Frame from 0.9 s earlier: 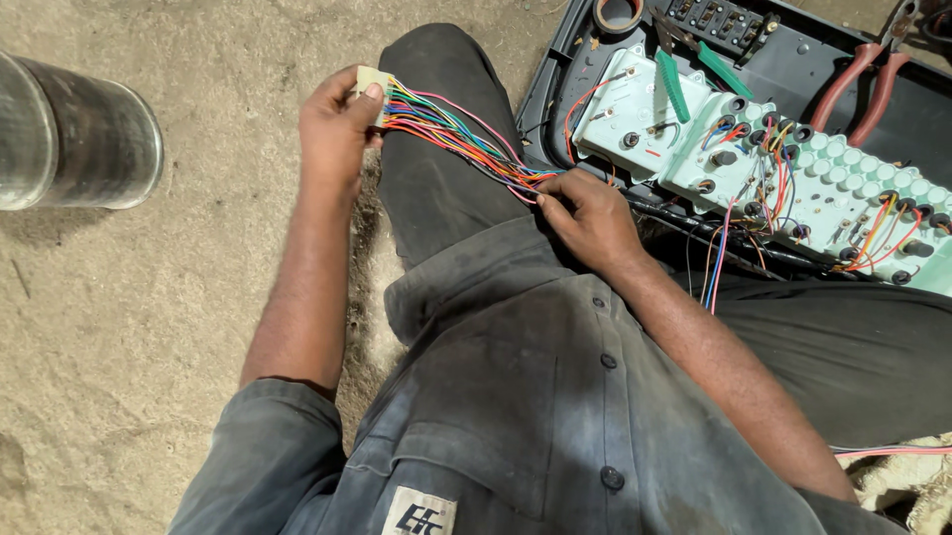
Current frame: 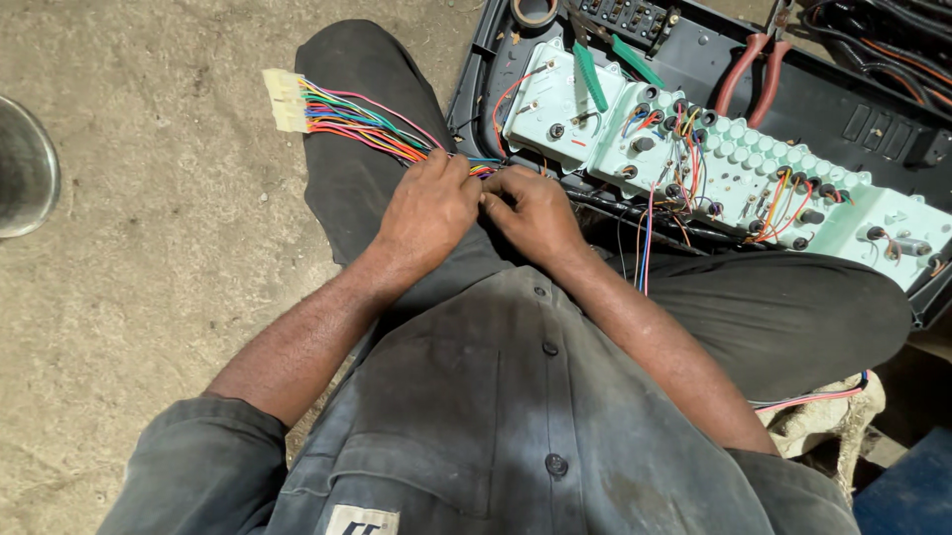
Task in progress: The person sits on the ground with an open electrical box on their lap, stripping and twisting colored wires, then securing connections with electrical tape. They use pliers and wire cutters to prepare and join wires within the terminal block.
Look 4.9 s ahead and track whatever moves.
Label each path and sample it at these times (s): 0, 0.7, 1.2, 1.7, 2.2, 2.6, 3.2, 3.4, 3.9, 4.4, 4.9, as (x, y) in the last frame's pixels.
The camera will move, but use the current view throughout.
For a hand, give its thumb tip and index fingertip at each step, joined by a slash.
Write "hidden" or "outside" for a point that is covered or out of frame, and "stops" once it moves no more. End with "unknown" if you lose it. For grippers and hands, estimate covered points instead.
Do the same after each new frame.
green-handled wire cutters: (599, 52) (664, 9) (484, 203) (527, 234) (510, 223) (516, 218) (611, 122) (624, 68) (618, 55) stops
red-handled long-nose pliers: (762, 59) (762, 59) (762, 59) (762, 59) (762, 59) (762, 59) (762, 59) (762, 59) (757, 46) (570, 165) (468, 178)
left hand: (471, 201)/(466, 191) (471, 207)/(467, 196) (468, 204)/(465, 186) (483, 172)/(480, 158) (478, 174)/(479, 162) (474, 165)/(474, 153) (461, 166)/(457, 152) (468, 172)/(464, 159) (456, 165)/(451, 148) (457, 159)/(457, 151) (462, 162)/(459, 155)
right hand: (483, 197)/(485, 190) (692, 23)/(710, 22) (503, 250)/(490, 237) (531, 284)/(514, 241) (516, 265)/(507, 217) (521, 256)/(509, 238) (591, 171)/(624, 126) (607, 91)/(665, 57) (707, 83)/(786, 54) (584, 222)/(571, 204) (523, 230)/(513, 179)

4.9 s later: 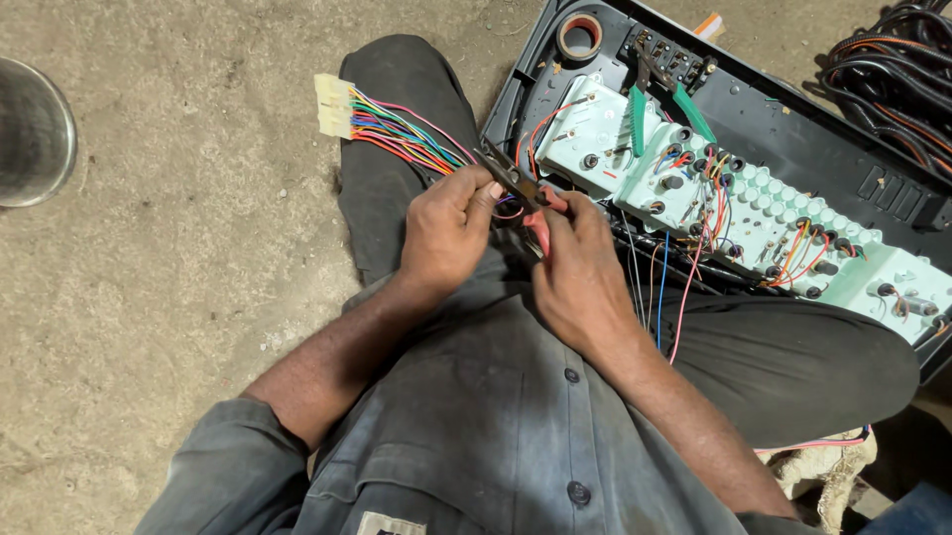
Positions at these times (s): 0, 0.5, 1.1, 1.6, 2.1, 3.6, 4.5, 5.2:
multicolored wire bundle with cream connector: (406, 135) (405, 133) (403, 130) (408, 127) (408, 129) (412, 129) (416, 144) (416, 152)
red-handled long-nose pliers: (533, 204) (526, 203) (507, 203) (584, 186) (755, 109) stops
left hand: (497, 182)/(495, 174) (499, 190)/(492, 178) (475, 173)/(472, 186) (444, 165)/(451, 186) (479, 209)/(496, 193) (494, 203)/(497, 188) (497, 225)/(502, 218) (514, 230)/(525, 214)
right hand: (549, 254)/(545, 204) (545, 241)/(542, 209) (524, 249)/(508, 227) (581, 214)/(569, 190) (723, 135)/(771, 131) (578, 238)/(586, 232) (514, 229)/(502, 229) (528, 227)/(524, 242)

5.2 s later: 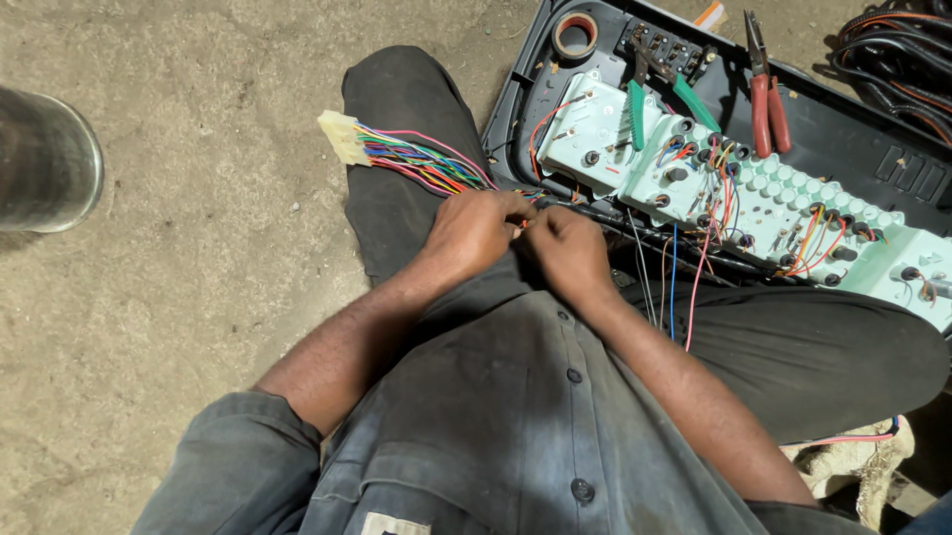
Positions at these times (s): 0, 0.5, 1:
left hand: (520, 231)/(531, 214) (517, 224)/(526, 202) (524, 218)/(529, 194)
right hand: (535, 227)/(532, 242) (540, 234)/(542, 217) (533, 224)/(538, 217)

